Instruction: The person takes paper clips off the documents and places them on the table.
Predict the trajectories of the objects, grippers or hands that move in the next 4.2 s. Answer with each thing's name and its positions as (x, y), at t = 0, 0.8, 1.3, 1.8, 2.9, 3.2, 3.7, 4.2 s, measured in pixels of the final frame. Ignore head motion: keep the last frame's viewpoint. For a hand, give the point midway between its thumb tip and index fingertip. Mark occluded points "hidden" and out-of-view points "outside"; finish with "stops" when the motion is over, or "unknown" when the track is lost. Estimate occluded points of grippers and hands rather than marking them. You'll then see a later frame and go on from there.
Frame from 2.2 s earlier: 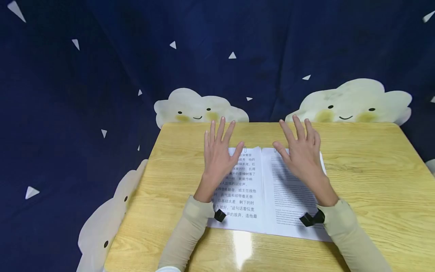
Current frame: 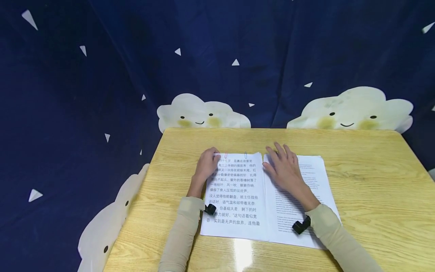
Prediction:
white document with large Chinese text: (236, 194) (237, 193) (241, 196) (249, 203) (257, 204) (259, 204) (262, 201) (263, 201)
blue paper clip: (245, 156) (247, 151) (254, 151) (266, 156) (273, 157) stops
pink paper clip: (226, 156) (226, 151) (231, 150) (241, 155) (247, 155) stops
left hand: (222, 155) (223, 150) (227, 150) (237, 153) (243, 154) stops
right hand: (267, 155) (271, 152) (271, 151) (269, 154) (276, 155) (277, 154) stops

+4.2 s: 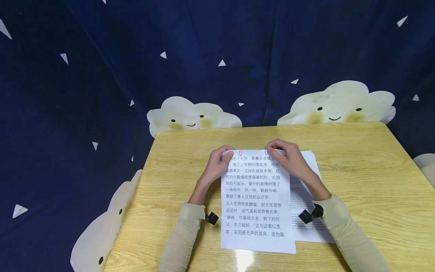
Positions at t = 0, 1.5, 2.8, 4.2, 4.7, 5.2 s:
white document with large Chinese text: (257, 199) (262, 194) (263, 193) stops
blue paper clip: (266, 152) (272, 148) stops
right hand: (268, 149) (275, 144) stops

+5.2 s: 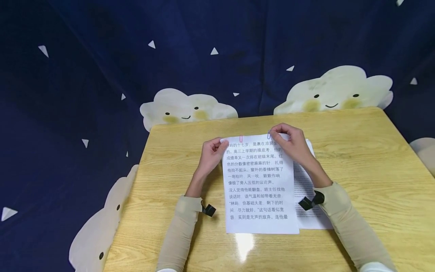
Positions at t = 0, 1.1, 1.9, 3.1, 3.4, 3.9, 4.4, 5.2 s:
blue paper clip: (269, 136) (269, 136) (271, 134) (274, 131) (275, 131) (279, 130) (285, 128) (292, 124)
right hand: (272, 133) (273, 133) (275, 131) (278, 129) (279, 128) (282, 127) (288, 126) (295, 122)

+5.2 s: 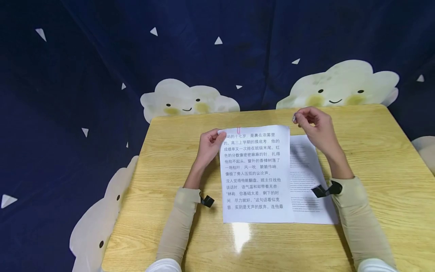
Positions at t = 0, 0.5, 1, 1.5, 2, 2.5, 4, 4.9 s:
blue paper clip: (294, 119) (303, 115) (310, 114) (312, 115) (314, 116) (316, 121) (315, 129) (316, 131)
right hand: (297, 116) (307, 112) (314, 111) (316, 111) (317, 113) (320, 117) (318, 127) (320, 128)

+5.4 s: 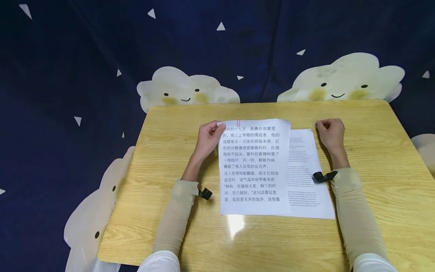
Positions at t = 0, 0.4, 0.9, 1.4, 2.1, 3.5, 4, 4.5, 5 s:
right hand: (320, 123) (321, 122) (323, 123) (323, 124) (328, 118) (308, 104) (292, 108) (283, 115) (275, 122)

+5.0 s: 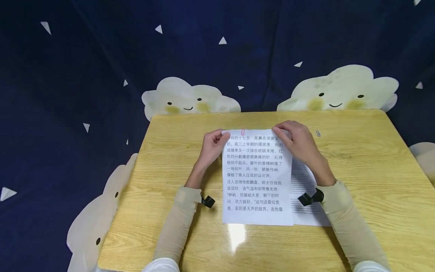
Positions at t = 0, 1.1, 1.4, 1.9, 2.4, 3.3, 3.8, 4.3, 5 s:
white document with large Chinese text: (258, 175) (258, 175) (259, 176) (261, 179) (264, 183) (266, 187) stops
pink paper clip: (243, 132) (244, 132) (245, 133) (249, 134) (254, 137) (256, 140) stops
left hand: (232, 137) (233, 137) (234, 137) (238, 138) (242, 141) stops
right hand: (276, 129) (269, 131) (266, 132) (265, 134) (261, 137) stops

